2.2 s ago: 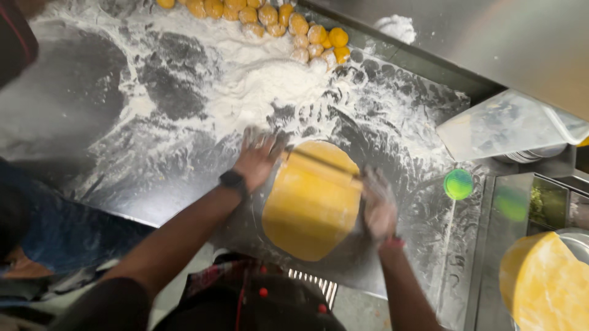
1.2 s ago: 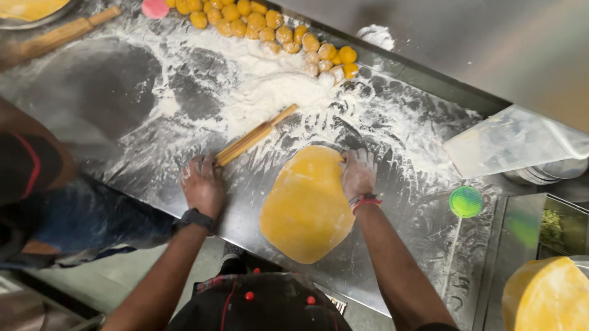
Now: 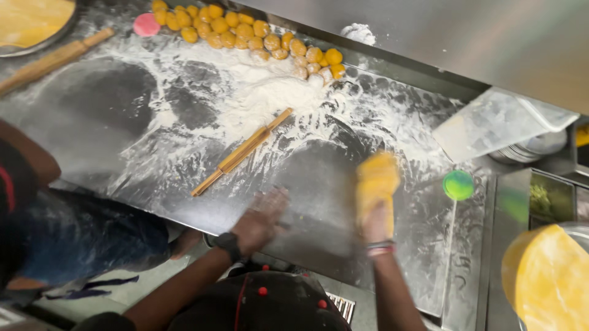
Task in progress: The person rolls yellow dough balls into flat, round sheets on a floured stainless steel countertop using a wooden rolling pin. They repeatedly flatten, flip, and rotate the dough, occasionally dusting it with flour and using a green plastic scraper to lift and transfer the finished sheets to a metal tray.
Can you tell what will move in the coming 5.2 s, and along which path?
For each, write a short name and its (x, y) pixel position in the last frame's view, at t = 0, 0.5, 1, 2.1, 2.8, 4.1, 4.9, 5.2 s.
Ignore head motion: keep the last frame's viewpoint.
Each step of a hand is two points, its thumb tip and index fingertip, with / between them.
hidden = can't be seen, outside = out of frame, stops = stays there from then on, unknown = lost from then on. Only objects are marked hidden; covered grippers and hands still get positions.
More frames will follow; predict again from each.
wooden rolling pin: (242, 152) (242, 143) (244, 148) (238, 157) (306, 212) (311, 189) (335, 157) (294, 245)
flat yellow dough sheet: (377, 188) (300, 190) (297, 194) (319, 205) (302, 195) (300, 193) (300, 194) (294, 192)
left hand: (277, 225)/(285, 195) (213, 170)/(208, 153) (214, 172)/(209, 152) (216, 184)/(210, 170) (258, 196)/(270, 180) (256, 191)/(270, 170) (277, 147)/(288, 132) (253, 225)/(270, 205)
right hand: (354, 209)/(361, 191) (257, 221)/(269, 186) (325, 192)/(342, 168) (293, 207)/(303, 178) (354, 233)/(348, 218) (354, 213)/(346, 199) (377, 173)/(372, 162) (345, 269)/(340, 248)

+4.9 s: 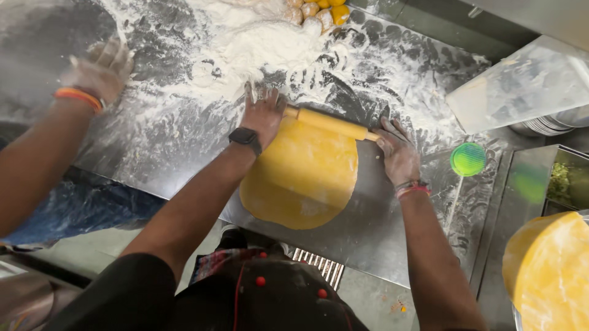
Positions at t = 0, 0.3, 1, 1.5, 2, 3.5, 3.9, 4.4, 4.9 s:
wooden rolling pin: (331, 124) (293, 220) (283, 160) (265, 227) (252, 122) (219, 100) stops
flat yellow dough sheet: (300, 171) (293, 170) (285, 180) (293, 177) (317, 171) (317, 171) (293, 157) (268, 162) (281, 166)
round green plastic scraper: (467, 159) (467, 159) (467, 159) (467, 159) (487, 158) (318, 188) (363, 210) (333, 130) (268, 144)
left hand: (267, 116)/(279, 98) (248, 205)/(266, 183) (219, 160)/(234, 137) (223, 224)/(227, 198) (215, 158)/(209, 150) (316, 186)/(319, 172) (262, 181)/(278, 152) (224, 189)/(236, 155) (231, 183)/(241, 149)
right hand: (380, 143)/(375, 131) (348, 243)/(343, 222) (332, 174)/(323, 170) (313, 247)/(318, 225) (475, 162)/(504, 156) (336, 197)/(331, 191) (337, 213)/(367, 202) (292, 152)/(315, 130) (241, 175)/(254, 144)

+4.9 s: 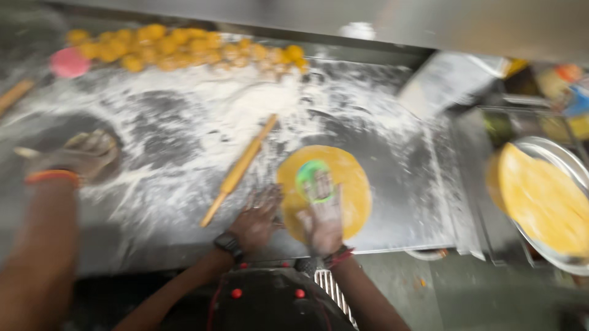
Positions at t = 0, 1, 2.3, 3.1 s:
flat yellow dough sheet: (324, 194) (332, 187) (324, 189) (560, 186)
round green plastic scraper: (314, 178) (374, 161) (409, 163) (409, 163)
left hand: (281, 227)/(279, 195) (284, 222)/(284, 192) (317, 206)/(322, 180) (264, 197)/(264, 174)
right hand: (293, 215)/(298, 184) (374, 187)/(374, 168) (288, 199)/(286, 195) (392, 213)/(391, 204)

